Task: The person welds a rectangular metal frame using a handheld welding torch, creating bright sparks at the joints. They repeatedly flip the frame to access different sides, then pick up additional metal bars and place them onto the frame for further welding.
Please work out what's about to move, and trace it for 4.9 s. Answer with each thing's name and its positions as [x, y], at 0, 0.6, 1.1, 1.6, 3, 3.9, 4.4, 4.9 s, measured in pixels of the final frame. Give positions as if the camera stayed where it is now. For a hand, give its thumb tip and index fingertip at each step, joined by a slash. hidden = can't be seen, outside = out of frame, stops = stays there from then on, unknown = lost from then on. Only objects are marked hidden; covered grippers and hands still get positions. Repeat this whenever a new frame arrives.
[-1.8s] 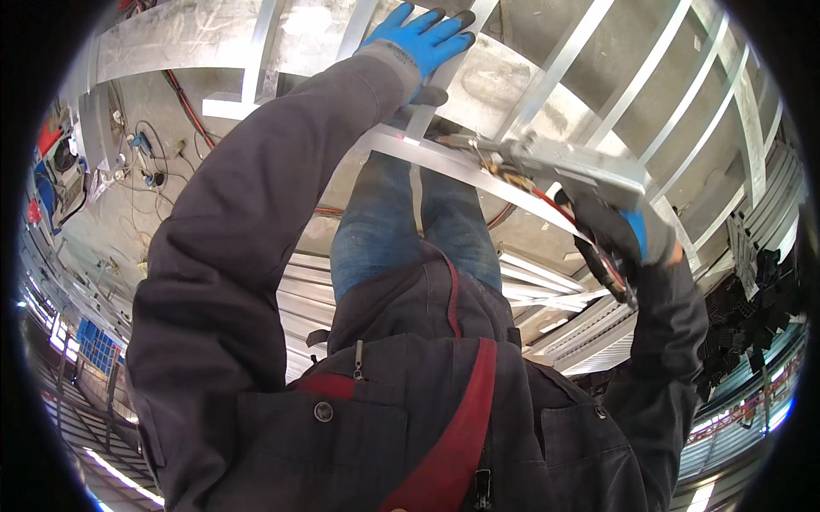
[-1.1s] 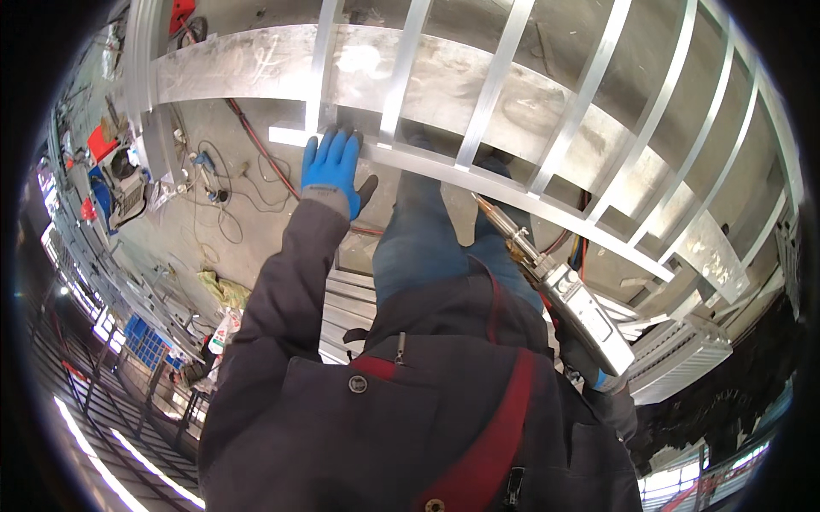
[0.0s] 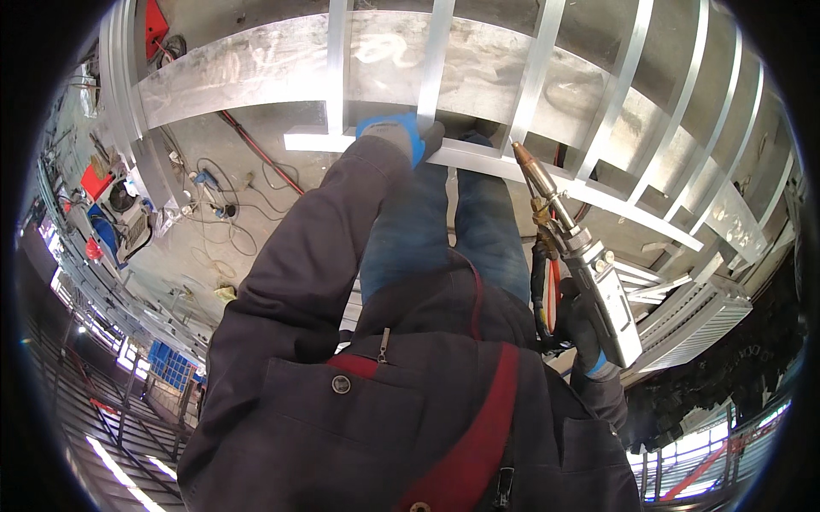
handheld welding torch: [593, 271] [603, 266] [603, 265] [605, 260] [612, 151] [519, 108] stops
rectangular metal frame with bars: [596, 92] [600, 88] [599, 87] [597, 80] [609, 59] [605, 44] [596, 50] [596, 55]
left hand: [436, 129]/[413, 130] [440, 89]/[395, 45] [445, 71]/[417, 24] [451, 71]/[418, 21] [441, 81]/[444, 24] [442, 85]/[451, 25] [438, 78]/[445, 19] [429, 75]/[443, 24]
right hand: [558, 310]/[558, 287] [581, 304]/[579, 278] [586, 304]/[583, 276] [589, 300]/[585, 272] [639, 211]/[624, 181] [523, 143]/[520, 126] stops

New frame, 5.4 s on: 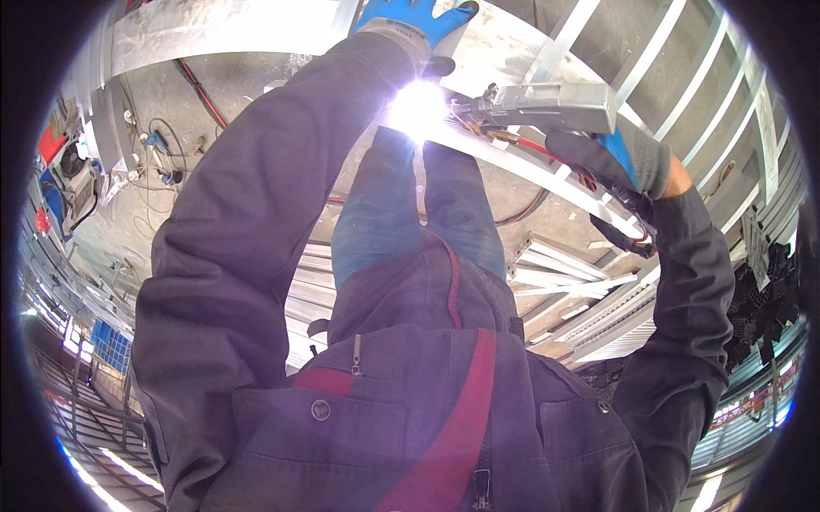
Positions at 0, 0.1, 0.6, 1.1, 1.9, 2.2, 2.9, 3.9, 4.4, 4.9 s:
handheld welding torch: [541, 106] [542, 108] [590, 177] [459, 59] [431, 60] [429, 60] [429, 55] [440, 60] [562, 103] [680, 302]
rectangular metal frame with bars: [625, 70] [626, 70] [602, 51] [572, 11] outside outside outside [603, 6] [588, 29] [615, 84]
left hand: [448, 39]/[467, 1] [444, 42]/[459, 4] [416, 37]/outside [277, 96]/[284, 85] [295, 92]/[293, 83] [291, 88]/[291, 83] [295, 91]/[291, 89] [293, 88]/[289, 85] [290, 90]/[288, 83] [285, 101]/[279, 75]
right hand: [538, 143]/[529, 124] [542, 145]/[534, 126] [604, 224]/[591, 204] [473, 102]/[472, 104] [443, 90]/[449, 89] [441, 91]/[445, 86] [442, 91]/[447, 85] [446, 100]/[447, 87] [573, 155]/[560, 129] [659, 336]/[660, 306]

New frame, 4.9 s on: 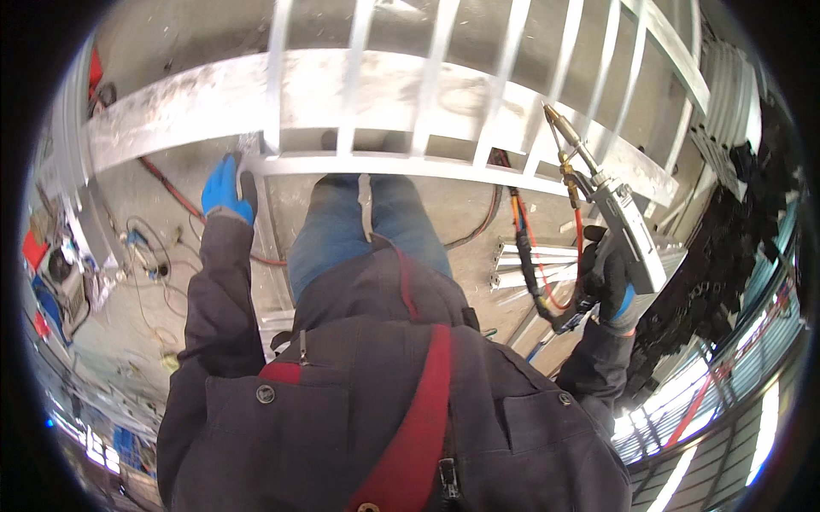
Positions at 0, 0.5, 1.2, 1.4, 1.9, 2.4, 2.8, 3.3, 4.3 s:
handheld welding torch: [618, 218] [662, 264] [678, 259] [678, 237] [653, 120] [599, 100] [593, 102] hidden hidden
rectangular metal frame with bars: [502, 70] [458, 55] [419, 24] outside outside outside outside outside hidden
left hand: [245, 172]/[235, 152] [378, 190]/[377, 165] [405, 180]/[400, 149] [410, 181]/[405, 159] [433, 189]/[411, 165] [449, 213]/[420, 212] [421, 167]/[410, 171] [423, 162]/[417, 164] [491, 85]/[509, 108]
right hand: [610, 254]/[603, 231] [655, 284]/[646, 269] [672, 270]/[662, 261] [674, 249]/[668, 245] [650, 132]/[648, 124] [598, 116]/[596, 118] [603, 112]/[607, 110] [611, 59]/[604, 65] [791, 220]/[786, 211]

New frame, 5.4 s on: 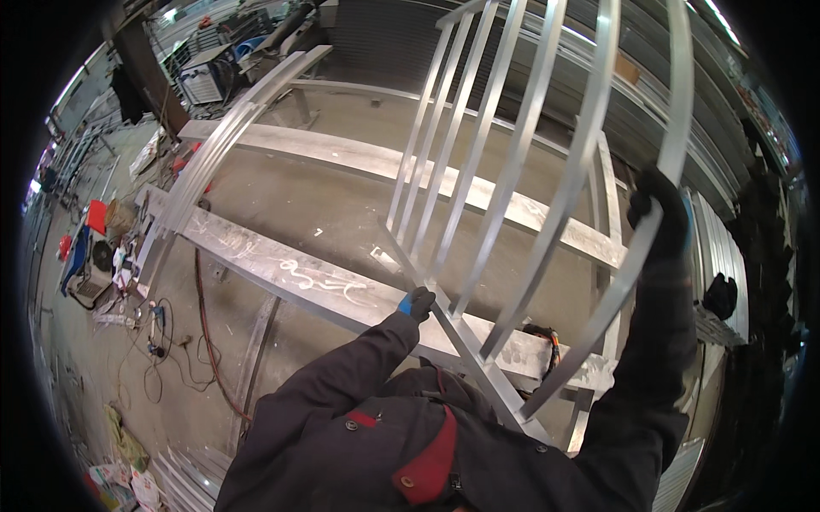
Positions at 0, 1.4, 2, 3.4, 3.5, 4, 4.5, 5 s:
handheld welding torch: hidden hidden hidden hidden hidden [518, 311] [521, 332] [522, 323]
rectangular metal frame with bars: [484, 128] [484, 153] [399, 104] [377, 232] [375, 235] [363, 248] [357, 260] [356, 268]
left hand: [435, 300]/[432, 299] [480, 346]/[485, 316] [376, 191]/[369, 178] [262, 304]/[265, 294] [264, 306]/[268, 299] [266, 313]/[278, 316] [366, 374]/[370, 374] [373, 373]/[376, 378]
right hand: [652, 179]/[641, 177] [605, 96]/[597, 116] [463, 166]/[456, 178] [403, 275]/[405, 279] [401, 275]/[402, 277] [450, 339]/[455, 334] [543, 331]/[555, 336] [534, 322]/[540, 330]

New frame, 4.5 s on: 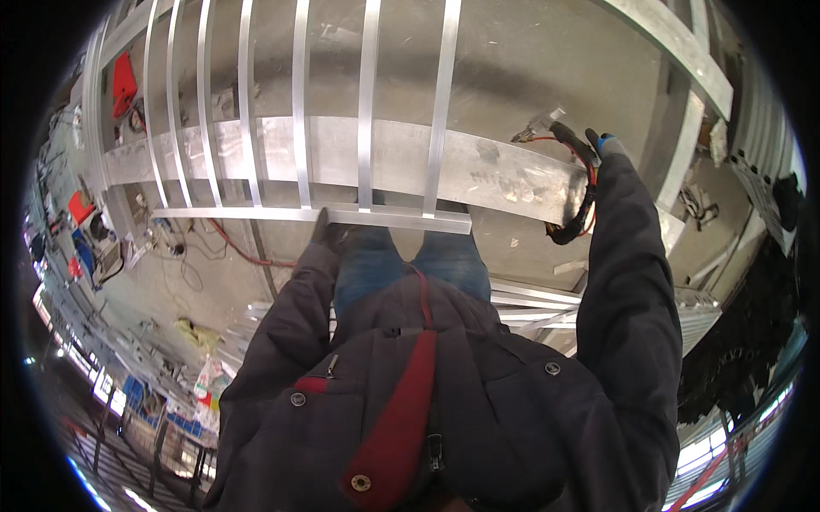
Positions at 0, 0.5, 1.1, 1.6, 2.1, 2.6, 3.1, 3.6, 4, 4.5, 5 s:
handheld welding torch: [548, 125] [550, 116] [621, 207] [183, 290] [138, 206] [148, 193] [91, 204] [130, 177] [139, 175] [146, 172] [145, 172]
rectangular metal frame with bars: [250, 96] [252, 108] [252, 64] [252, 64] [252, 64] [305, 47] [294, 51] [255, 45] [234, 57] [216, 62] [214, 64]
left hand: [329, 216]/[338, 209] [339, 210]/[349, 209] [398, 250]/[400, 233] [363, 388]/[374, 355] [270, 309]/[290, 292] [224, 191]/[233, 189] [215, 175]/[226, 171] [218, 194]/[222, 187] [213, 197]/[215, 189] [200, 199]/[207, 191] [199, 200]/[205, 192]
right hand: [582, 131]/[598, 140] [569, 117]/[578, 128] [573, 267]/[561, 239] [268, 355]/[265, 311] [142, 216]/[166, 221] [151, 211]/[179, 199] [66, 252]/[111, 223] [132, 177]/[151, 182] [144, 176]/[156, 178] stops

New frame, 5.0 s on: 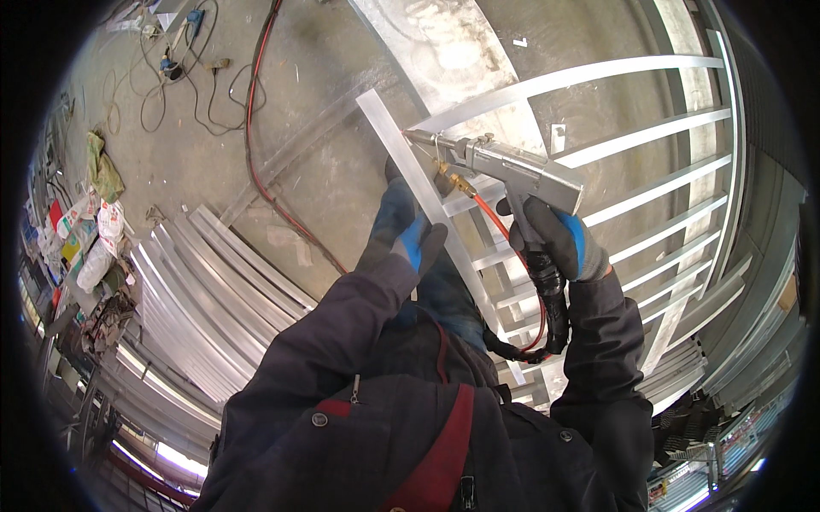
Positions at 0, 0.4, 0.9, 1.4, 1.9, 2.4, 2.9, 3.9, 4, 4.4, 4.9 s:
handheld welding torch: [519, 173] [521, 171] [523, 178] [525, 184] [554, 267] [542, 248] [543, 249] [544, 252] [544, 253] [547, 257] [574, 332]
rectangular metal frame with bars: [630, 237] [632, 240] [632, 241] [633, 243] [613, 255] [606, 258] [606, 258] [607, 259] [607, 259] [607, 258] [613, 251]
right hand: [534, 196]/[505, 211] [532, 197]/[509, 212] [533, 203]/[514, 217] [536, 211]/[515, 225] [566, 290]/[539, 287] [550, 274]/[532, 267] [552, 271]/[532, 271] [544, 282]/[538, 287] [544, 285]/[538, 288] [548, 285]/[536, 279] [580, 359]/[555, 346]

